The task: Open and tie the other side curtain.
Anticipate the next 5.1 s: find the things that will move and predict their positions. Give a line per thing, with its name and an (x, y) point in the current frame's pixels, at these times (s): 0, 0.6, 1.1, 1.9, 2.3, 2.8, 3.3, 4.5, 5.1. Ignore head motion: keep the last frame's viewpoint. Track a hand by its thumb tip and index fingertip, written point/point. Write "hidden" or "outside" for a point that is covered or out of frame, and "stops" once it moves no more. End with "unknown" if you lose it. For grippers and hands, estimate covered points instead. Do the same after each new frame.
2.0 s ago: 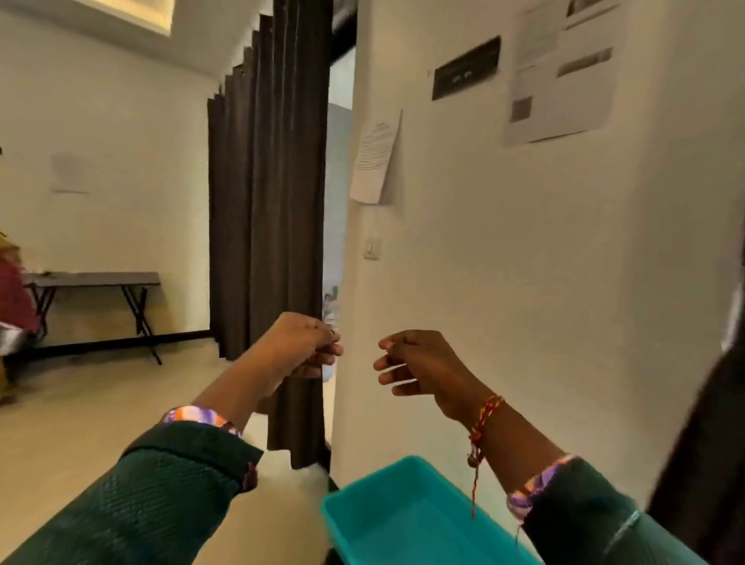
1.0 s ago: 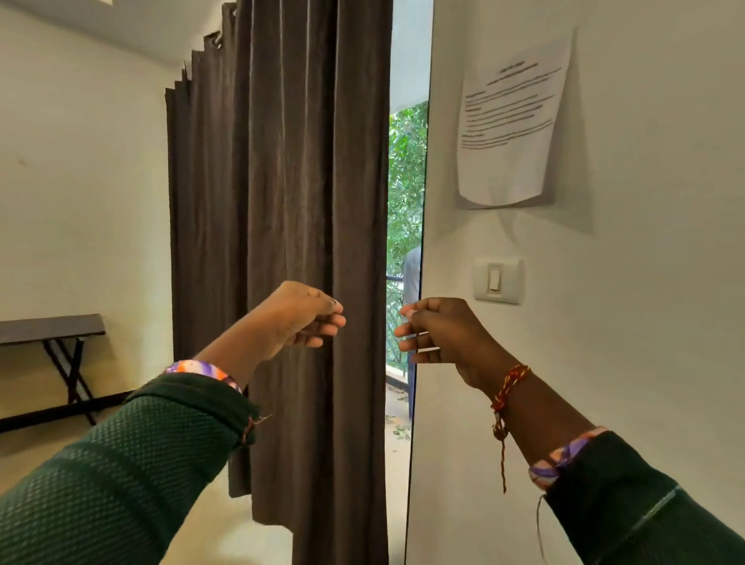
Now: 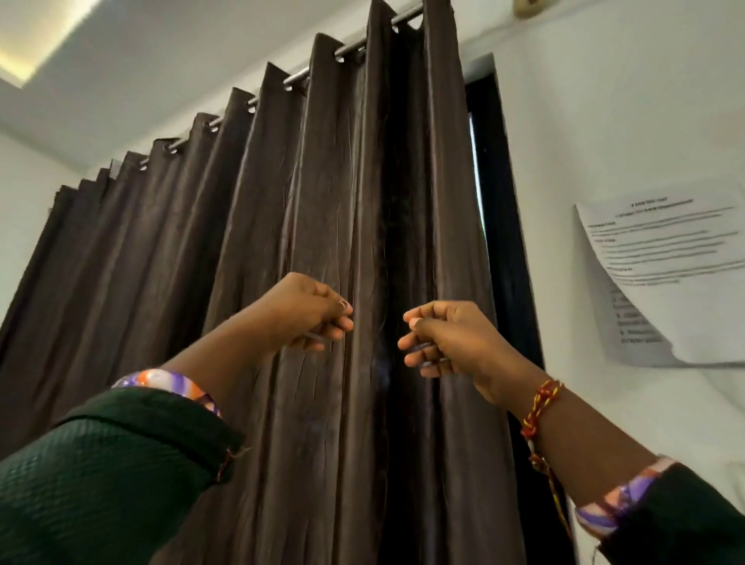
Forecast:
dark brown curtain: (390, 303) (390, 303) (390, 303) (333, 270) (372, 253) (476, 219) (584, 184) (471, 228) (435, 249)
left hand: (347, 304)/(353, 312) (278, 267)/(279, 263) (218, 274)/(213, 271) (250, 282)/(258, 280) (307, 259)/(310, 250) (444, 231)/(442, 203) (540, 194)/(534, 166) (399, 238)/(381, 193) (356, 225)/(396, 228)
right hand: (413, 318)/(401, 321) (312, 282)/(307, 282) (249, 288)/(255, 278) (281, 272)/(288, 265) (321, 240)/(326, 235) (442, 190)/(442, 183) (541, 160)/(537, 148) (441, 224)/(452, 205) (379, 235)/(410, 193)

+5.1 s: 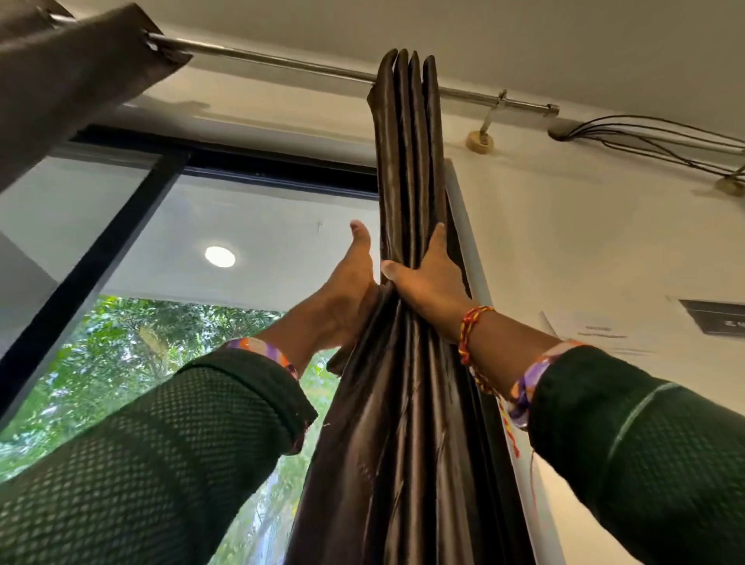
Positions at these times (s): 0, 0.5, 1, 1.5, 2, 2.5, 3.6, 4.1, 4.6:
dark brown curtain: (413, 315) (529, 305) (721, 293) (703, 308) (680, 316) (639, 368) outside outside outside
left hand: (367, 226)/(402, 261) (511, 257)/(503, 237) (717, 256)/(690, 245) (661, 244)/(634, 255) (589, 221)/(566, 254) (660, 279)/(592, 288) outside outside outside
right hand: (383, 260)/(440, 220) (537, 265)/(511, 243) (713, 242)/(684, 238) (681, 263)/(658, 241) (653, 211)/(614, 239) (662, 281)/(626, 295) outside outside outside

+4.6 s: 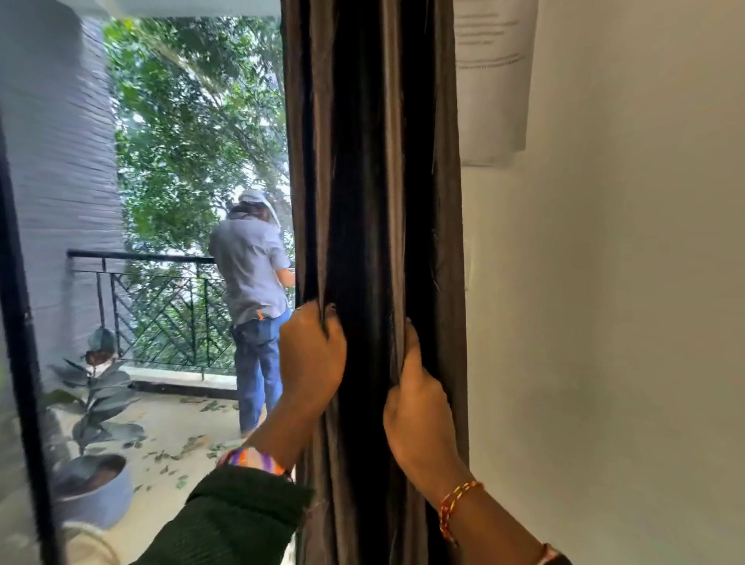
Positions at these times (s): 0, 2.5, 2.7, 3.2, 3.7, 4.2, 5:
dark brown curtain: (375, 280) (325, 405) (313, 418) (304, 296) (326, 160) (299, 98) (315, 29)
left hand: (323, 303)/(323, 318) (306, 425)/(276, 376) (282, 424)/(236, 376) (349, 436)/(314, 427) (277, 99)/(271, 103) outside (272, 11)/outside
right hand: (390, 380)/(420, 312) (297, 545)/(300, 528) (274, 563)/(315, 463) (312, 220)/(334, 193) (344, 219)/(347, 196) (244, 173)/(300, 120) (318, 11)/(325, 5)

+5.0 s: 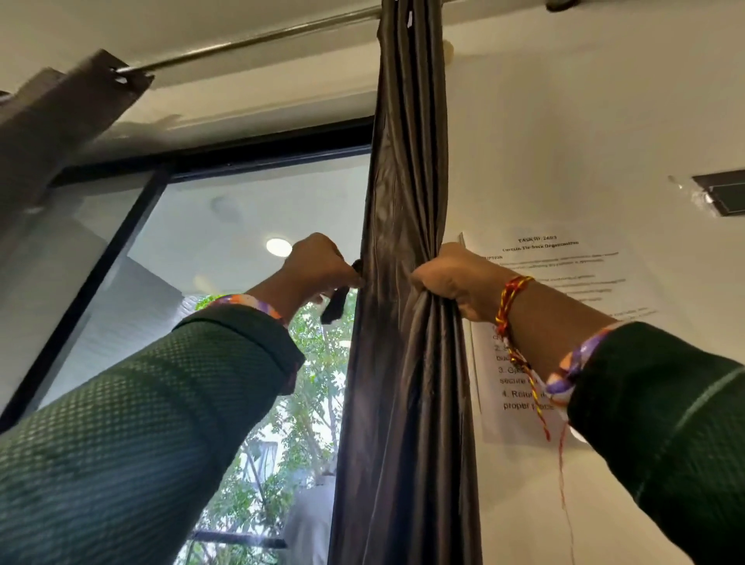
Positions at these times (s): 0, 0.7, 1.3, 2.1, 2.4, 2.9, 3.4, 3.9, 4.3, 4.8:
dark brown curtain: (405, 297) (415, 297) (395, 239) (402, 245) (406, 248) (414, 252) (453, 273) (444, 265) (419, 265) (412, 258)
dark fabric tie-back strap: (339, 297) (356, 273) (404, 285) (473, 302) (495, 271) (490, 232) (449, 232) (465, 231) (444, 197) (441, 193)
left hand: (363, 285)/(347, 277) (367, 240)/(367, 247) (372, 199)/(363, 219) (393, 210)/(363, 228) (395, 234)/(342, 223) (400, 259)/(347, 228) (424, 279)/(452, 252) (427, 240)/(440, 225) (423, 210)/(411, 212) (409, 190)/(420, 161)
right hand: (411, 283)/(415, 277) (412, 267)/(415, 254) (447, 211)/(446, 219) (423, 217)/(435, 239) (443, 252)/(451, 265) (475, 205)/(486, 201) (423, 197)/(418, 173) (431, 189)/(440, 188) (424, 210)/(415, 214) (431, 167)/(413, 180)

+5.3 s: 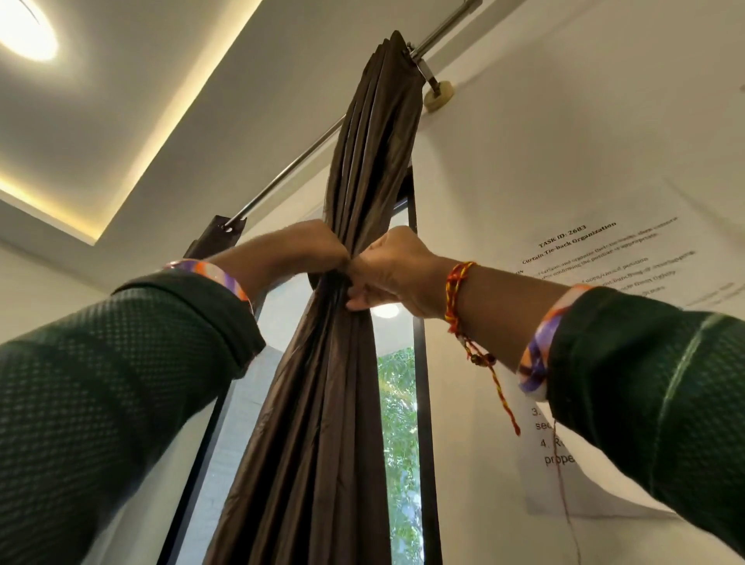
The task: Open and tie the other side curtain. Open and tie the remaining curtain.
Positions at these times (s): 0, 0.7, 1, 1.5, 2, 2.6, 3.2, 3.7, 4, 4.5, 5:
dark fabric tie-back strap: (347, 266) (344, 273) (337, 269) (346, 291) (358, 295) (340, 291) hidden hidden hidden hidden hidden
left hand: (341, 262)/(340, 273) (325, 276)/(341, 264) (315, 268)/(311, 259) (298, 286)/(298, 284) (314, 327)/(320, 318) (243, 508)/(246, 513) outside outside outside outside outside
right hand: (344, 274)/(347, 277) (347, 276)/(359, 281) (351, 270)/(365, 281) (375, 294)/(391, 301) (385, 299)/(380, 268) (237, 433)/(229, 436) outside outside outside outside/(14, 535) outside

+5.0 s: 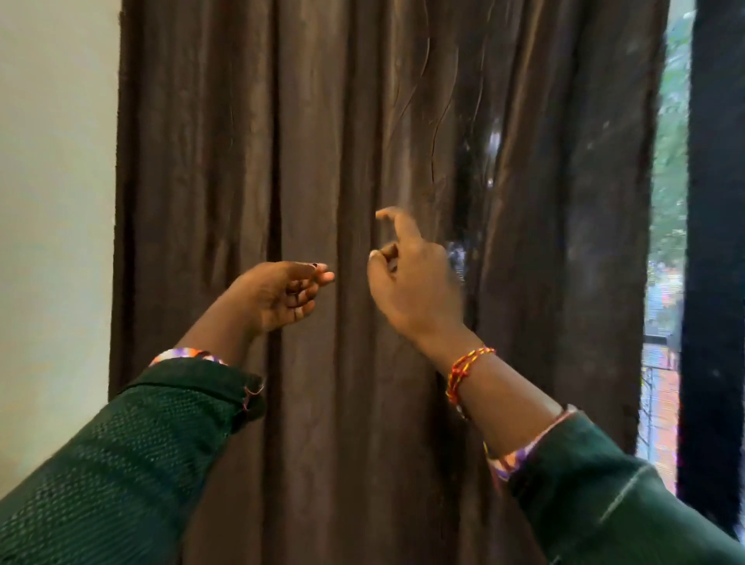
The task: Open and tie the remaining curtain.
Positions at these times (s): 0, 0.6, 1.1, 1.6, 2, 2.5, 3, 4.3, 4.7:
dark brown curtain: (454, 285) (454, 285) (342, 277) (356, 258) (322, 235) (353, 276) (384, 363) (657, 358) (740, 373)
left hand: (320, 272)/(328, 270) (257, 265)/(261, 263) (324, 297)/(328, 272) (264, 253)/(269, 244) (249, 212)/(223, 221) (276, 275)/(288, 279) (270, 374)/(277, 382) (733, 532)/(699, 516) outside
right hand: (374, 251)/(374, 209) (317, 270)/(320, 243) (311, 256)/(335, 240) (333, 255)/(323, 267) (326, 250)/(320, 260) (283, 282)/(303, 272) (340, 401)/(351, 406) outside outside

